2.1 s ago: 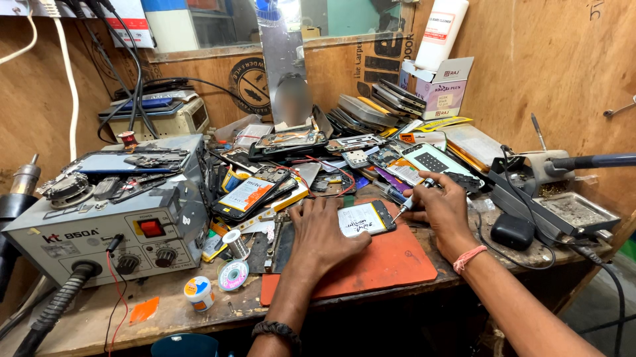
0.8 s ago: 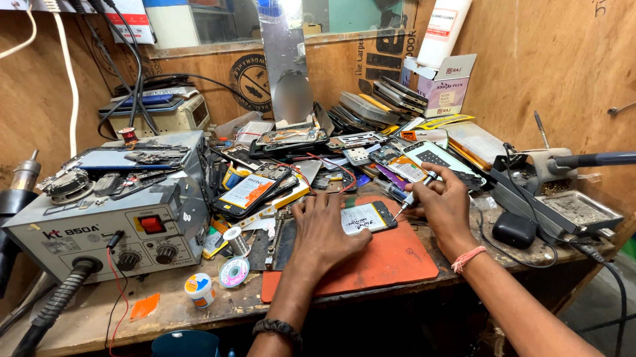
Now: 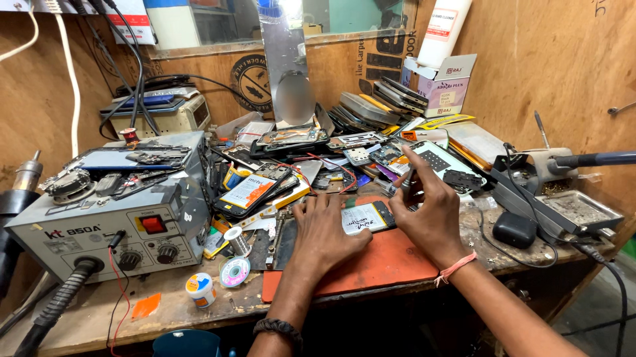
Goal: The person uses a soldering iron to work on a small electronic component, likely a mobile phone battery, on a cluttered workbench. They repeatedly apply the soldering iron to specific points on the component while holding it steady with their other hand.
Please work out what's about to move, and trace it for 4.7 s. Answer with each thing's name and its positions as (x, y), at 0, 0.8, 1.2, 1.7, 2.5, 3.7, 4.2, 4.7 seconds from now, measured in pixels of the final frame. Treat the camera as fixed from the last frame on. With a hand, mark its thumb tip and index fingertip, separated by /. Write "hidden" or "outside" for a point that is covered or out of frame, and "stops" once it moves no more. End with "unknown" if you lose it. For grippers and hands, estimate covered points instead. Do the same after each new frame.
right hand: (398, 191)/(404, 143) (385, 192)/(392, 159) (398, 191)/(390, 158) (387, 187)/(395, 157) (387, 190)/(396, 150) (390, 191)/(391, 158) (397, 192)/(392, 156) (388, 191)/(398, 157)

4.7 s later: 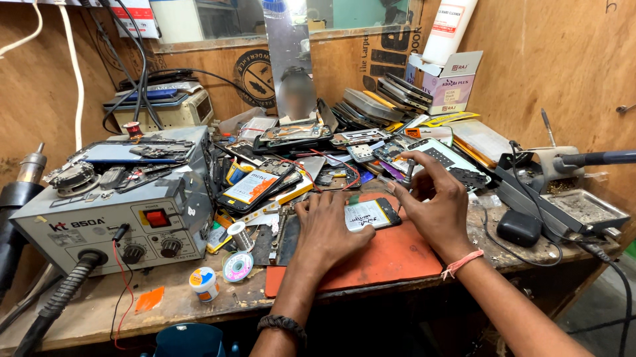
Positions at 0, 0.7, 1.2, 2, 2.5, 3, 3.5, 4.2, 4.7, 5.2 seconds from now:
right hand: (393, 187)/(403, 154) (392, 188)/(400, 156) (406, 187)/(399, 156) (405, 183)/(400, 150) (391, 187)/(397, 154) (392, 182)/(397, 150) (391, 181)/(394, 151) (385, 189)/(392, 155) (394, 186)/(393, 151) (389, 189)/(390, 154)

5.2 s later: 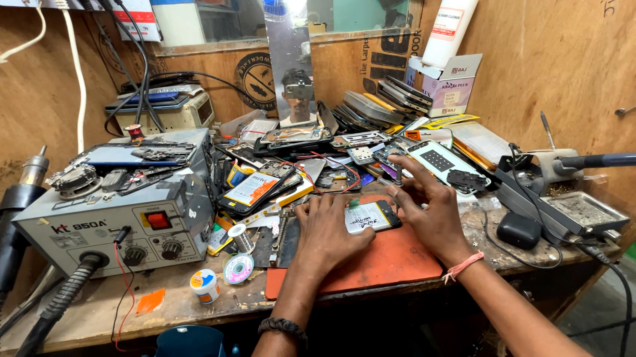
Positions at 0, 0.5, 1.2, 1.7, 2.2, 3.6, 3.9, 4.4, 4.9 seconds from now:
small silver precision screwdriver: (399, 183) (402, 183) (405, 184) (401, 185) (400, 187) (398, 185) (397, 185) (402, 181) (391, 194)
left hand: (370, 235)/(345, 200) (369, 235)/(344, 200) (370, 235)/(346, 200) (370, 235)/(345, 199) (369, 236)/(345, 200) (369, 235)/(346, 199) (369, 235)/(345, 200) (360, 198)/(349, 199) (300, 176)/(338, 184)
right hand: (390, 192)/(391, 156) (401, 187)/(397, 156) (391, 191)/(398, 158) (401, 193)/(396, 157) (391, 193)/(394, 161) (394, 194)/(391, 157) (389, 193)/(391, 159) (394, 189)/(401, 153) (391, 198)/(390, 169)

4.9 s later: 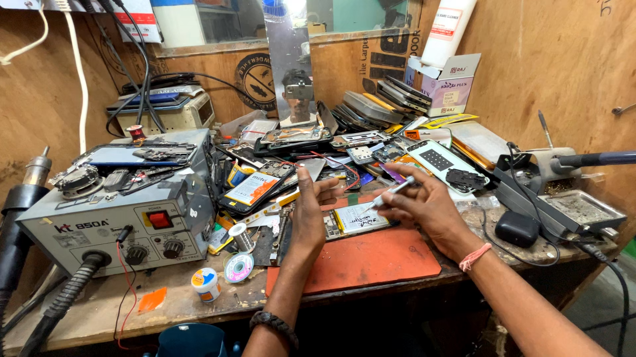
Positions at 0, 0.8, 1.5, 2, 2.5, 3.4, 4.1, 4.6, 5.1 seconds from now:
small silver precision screwdriver: (390, 193) (364, 229) (362, 233) (406, 184) (409, 181) (414, 180) (410, 191) stops
left hand: (298, 175)/(336, 183) (304, 174)/(339, 185) (308, 175)/(339, 187) (363, 216)/(344, 199) (359, 232)/(346, 200) (361, 231)/(348, 192) (361, 233)/(346, 199) stops
right hand: (389, 197)/(388, 168) (378, 219)/(358, 205) (375, 226)/(354, 218) (417, 173)/(405, 163) (416, 175)/(420, 164) (420, 175)/(432, 155) (414, 186)/(425, 164) stops

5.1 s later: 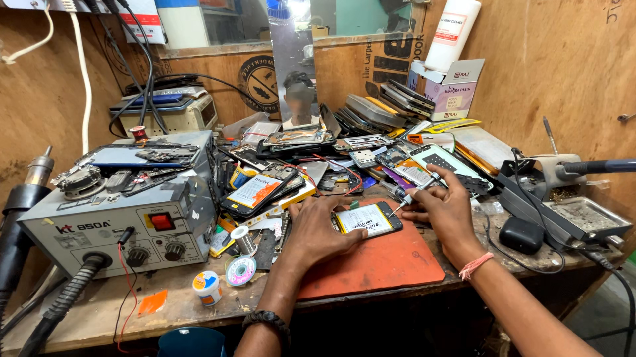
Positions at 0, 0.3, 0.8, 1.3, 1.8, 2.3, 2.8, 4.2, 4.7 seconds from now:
small silver precision screwdriver: (411, 196) (412, 194) (409, 188) (401, 187) stops
right hand: (413, 192)/(425, 168) (411, 190)/(426, 164) (400, 191)/(410, 152) (392, 195)/(400, 155) (388, 196)/(394, 156) (398, 191)/(396, 155) (392, 194)/(398, 158) (392, 198)/(399, 161) (392, 195)/(396, 156)

